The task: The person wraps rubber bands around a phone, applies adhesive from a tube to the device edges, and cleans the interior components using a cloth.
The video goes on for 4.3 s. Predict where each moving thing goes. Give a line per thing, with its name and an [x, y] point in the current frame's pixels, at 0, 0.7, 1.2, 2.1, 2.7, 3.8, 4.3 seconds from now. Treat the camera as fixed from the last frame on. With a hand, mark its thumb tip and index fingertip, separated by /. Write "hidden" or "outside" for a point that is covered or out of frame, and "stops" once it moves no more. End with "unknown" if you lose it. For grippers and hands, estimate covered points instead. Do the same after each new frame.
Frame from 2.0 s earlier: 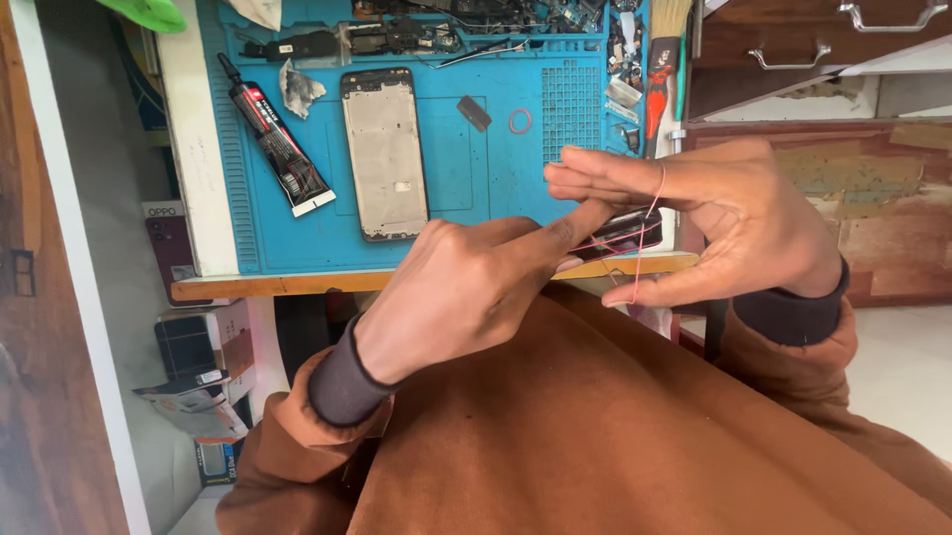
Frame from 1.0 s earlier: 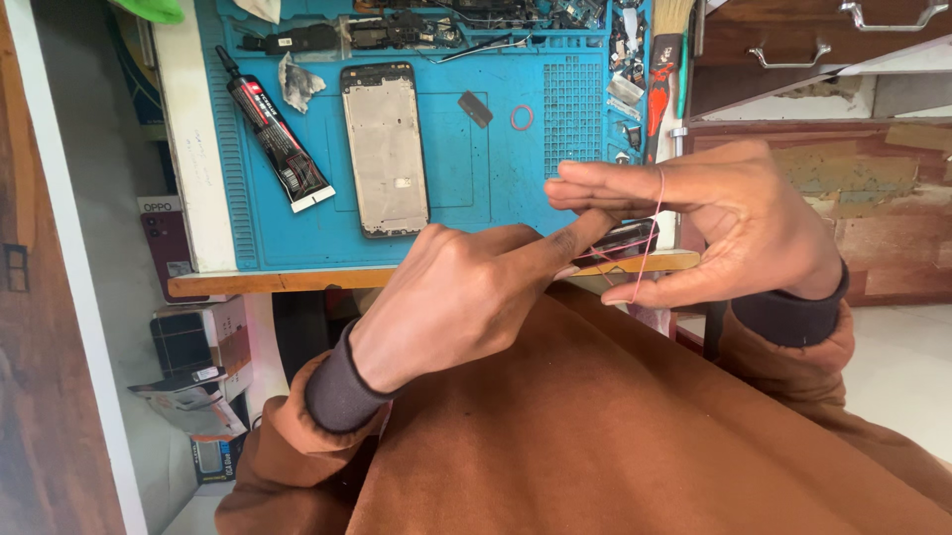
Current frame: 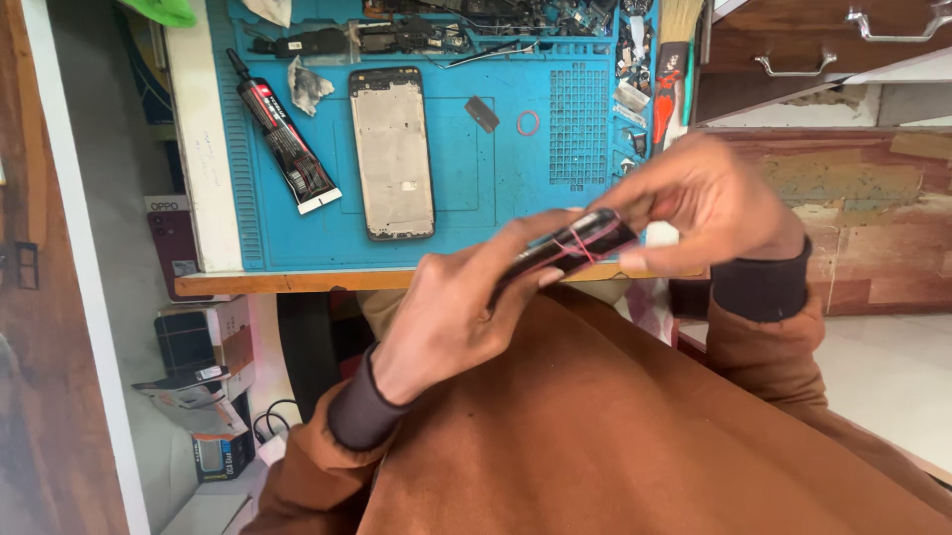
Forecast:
black smartphone: [562, 253] [473, 240] [466, 252] [464, 269] [392, 316] [537, 296] [527, 228]
black and red glue tube: [289, 141] [289, 141] [289, 141] [289, 141] [297, 157] [606, 167] [557, 132]
small black glue cap: [236, 62] [236, 62] [236, 62] [236, 62] hidden [605, 129] hidden
pink rubber band: [582, 245] [504, 299] [474, 315] [450, 329] [379, 385] [506, 366] [533, 314]
left hand: [544, 272]/[564, 205] [463, 209]/[449, 162] [474, 204]/[457, 144] [484, 234]/[505, 182] [406, 296]/[427, 218] [553, 280]/[607, 206] [549, 194]/[546, 76]
right hand: [625, 260]/[589, 219] [703, 109]/[712, 100] outside [540, 89]/[548, 41] [182, 96]/[196, 61] [625, 49]/[609, 53] [577, 173]/[561, 126]

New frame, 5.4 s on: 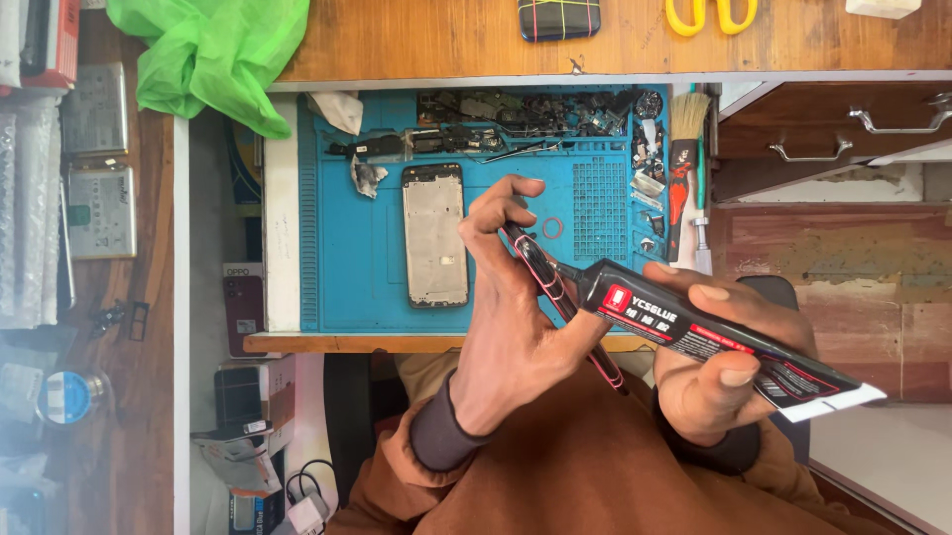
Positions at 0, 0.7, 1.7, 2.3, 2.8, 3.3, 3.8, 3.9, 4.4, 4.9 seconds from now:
black smartphone: [565, 306] [552, 278] [547, 271] [543, 271] stops
black and red glue tube: [714, 339] [703, 299] [639, 216] [644, 211] [641, 236] [590, 244] [579, 251] [576, 255] stops
pink rubber band: [614, 380] [624, 324] hidden hidden hidden hidden hidden hidden hidden hidden
left hand: [613, 297]/[519, 217] [522, 248]/[490, 186] [508, 286]/[497, 268] [500, 277]/[501, 267] [497, 273]/[499, 265] [493, 259]/[501, 248] [489, 256]/[499, 243] stops
right hand: [743, 369]/[745, 297] [772, 326]/[738, 263] [666, 200]/[637, 184] [676, 199]/[642, 185] [663, 229]/[637, 198] [621, 221]/[578, 223] [601, 234]/[567, 229] [594, 239]/[563, 231] [583, 245]/[561, 235] [585, 242]/[562, 235]

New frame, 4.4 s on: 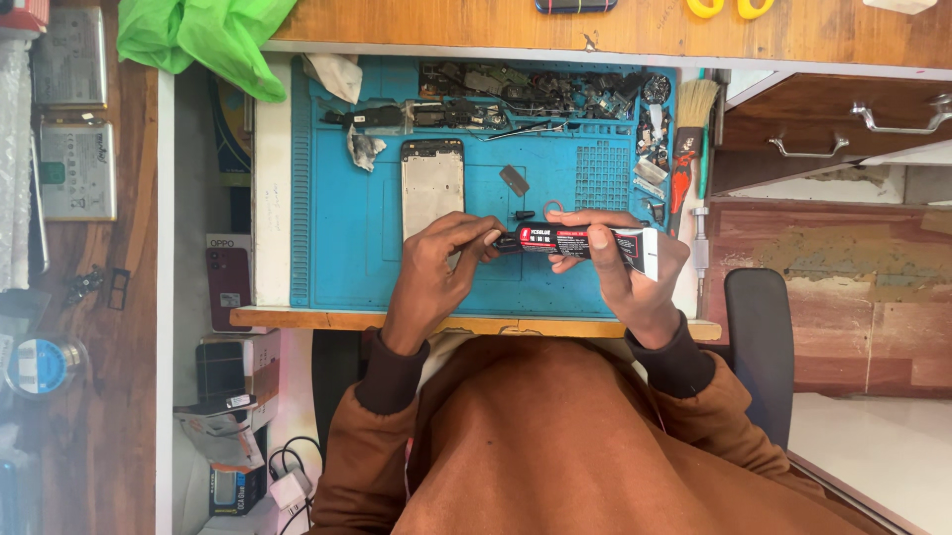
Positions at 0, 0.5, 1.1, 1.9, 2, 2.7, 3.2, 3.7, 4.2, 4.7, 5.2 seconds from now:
black smartphone: [541, 250] [541, 250] [538, 252] [552, 237] [553, 238] [563, 241] [568, 253] [573, 307] [564, 239] [513, 251] [488, 313]
black and red glue tube: [583, 242] [582, 241] [585, 244] [653, 191] [654, 193] [669, 152] [600, 163] [611, 164] [611, 164] [611, 164] [585, 168]
pink rubber band: hidden hidden hidden hidden hidden hidden hidden hidden [589, 294] [531, 301] [493, 370]
left hand: [489, 236]/[500, 219] [489, 235]/[500, 220] [488, 236]/[499, 221] [505, 245]/[497, 216] [503, 247]/[487, 220] [501, 256]/[495, 231] [514, 270]/[507, 254] [502, 311]/[534, 287] [524, 249]/[507, 188] [463, 237]/[471, 210] [434, 250]/[471, 242]
right hand: [594, 228]/[569, 217] [596, 225]/[570, 217] [602, 231]/[573, 218] [701, 185]/[654, 168] [703, 183]/[654, 166] [716, 117]/[678, 139] [624, 134]/[614, 144] [585, 290]/[583, 207] [517, 286]/[571, 178] [519, 308]/[546, 190] [597, 183]/[570, 141]

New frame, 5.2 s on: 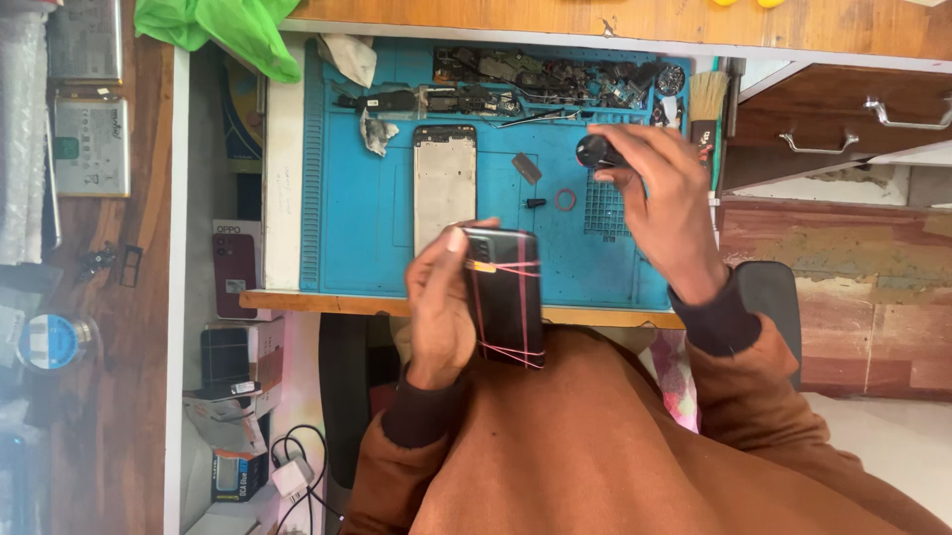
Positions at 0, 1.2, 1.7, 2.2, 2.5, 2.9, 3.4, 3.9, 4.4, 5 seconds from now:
black smartphone: [506, 297] [566, 256] [579, 264] [584, 265] [585, 267] [585, 268] [584, 270] [584, 271] [578, 267] [373, 230]
black and red glue tube: [607, 153] [552, 165] [570, 171] [579, 179] [578, 183] [578, 184] [580, 183] [579, 184] [573, 182] [315, 147]
small black glue cap: [535, 202] [598, 116] [604, 128] [613, 131] [609, 137] [610, 137] [608, 138] [607, 140] [591, 158] [291, 111]
pink rubber band: [510, 354] [539, 307] [549, 313] [548, 314] [547, 316] [547, 317] [546, 318] [544, 319] [541, 316] [376, 293]
left hand: [453, 233]/[490, 226] [560, 195]/[576, 196] [584, 204]/[595, 200] [597, 212]/[600, 209] [597, 212]/[599, 212] [597, 215]/[599, 215] [597, 214]/[599, 214] [596, 215]/[597, 215] [593, 209]/[590, 225] [331, 155]/[344, 158]
right hand: [617, 170]/[591, 127] [602, 129]/[601, 113] [607, 136]/[613, 93] [622, 135]/[621, 109] [617, 143]/[614, 115] [618, 143]/[615, 115] unknown

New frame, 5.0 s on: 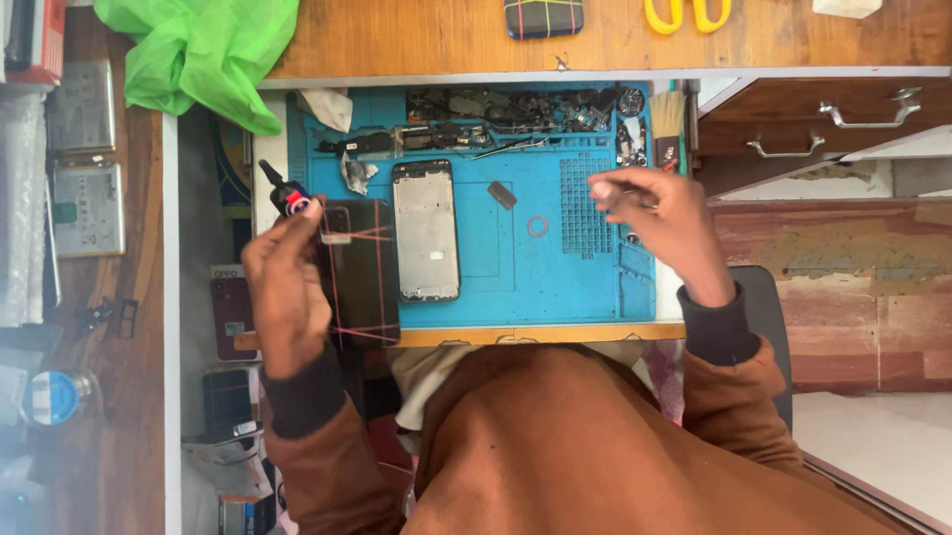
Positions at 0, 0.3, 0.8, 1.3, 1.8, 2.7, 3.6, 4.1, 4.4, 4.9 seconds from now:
black smartphone: [357, 273] [352, 248] [400, 259] [521, 308] [514, 328] [527, 277] [561, 271] [575, 283] [553, 261] [533, 235]
black and red glue tube: [295, 204] [313, 184] [345, 184] [342, 213] stops
small black glue cap: [271, 172] [304, 146] [334, 141] stops
pink rubber band: [364, 333] [349, 308] [407, 318] [500, 365] [489, 382] [547, 337] [616, 270] [625, 276] [578, 203] [530, 171]
pink rubber band: [537, 226] [536, 230] [531, 233] [532, 226] [550, 232] [656, 241] [590, 262] [582, 294] [586, 292] [583, 227]
left hand: [312, 208]/[325, 209] [319, 177]/[336, 189] [358, 194]/[367, 192] [514, 239]/[530, 239] [508, 244]/[531, 245] [466, 217]/[490, 199] [509, 279]/[595, 239] [541, 310]/[554, 255] [565, 308]/[555, 245] [577, 275]/[538, 219]
right hand: [600, 185]/[594, 174] [537, 230]/[536, 217] [535, 227]/[541, 223] [539, 232]/[538, 225] [573, 226]/[548, 233] [626, 300]/[618, 169] [562, 297]/[556, 236] [594, 331]/[588, 261] [654, 376]/[640, 393] [604, 294]/[686, 135]

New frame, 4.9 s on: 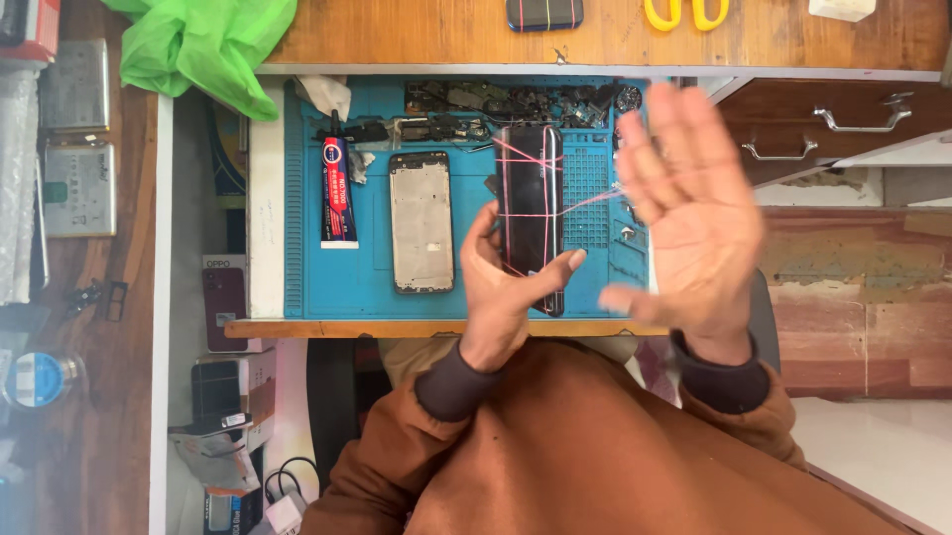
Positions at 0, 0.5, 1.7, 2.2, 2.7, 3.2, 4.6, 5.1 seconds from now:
black smartphone: [530, 218] [550, 232] [540, 256] [565, 253] [553, 253] [530, 283] [534, 239] [534, 236]
pink rubber band: [528, 155] [547, 167] [589, 221] [645, 225] [612, 216] [574, 227] [581, 197] [577, 197]
pink rubber band: [580, 205] [603, 232] [538, 258] [576, 251] [560, 245] [532, 271] [538, 232] [536, 229]
left hand: [572, 258]/[534, 203] [572, 264]/[560, 227] [510, 305]/[515, 234] [558, 285]/[555, 229] [537, 256]/[538, 231] [498, 267]/[511, 230] [495, 211]/[503, 204] [489, 203]/[502, 206]
right hand: [599, 272]/[682, 115] [660, 238]/[741, 163] [578, 245]/[579, 206] [622, 249]/[633, 213] [589, 246]/[585, 194] [572, 304]/[571, 181] [562, 270]/[584, 158] [560, 274]/[578, 157]

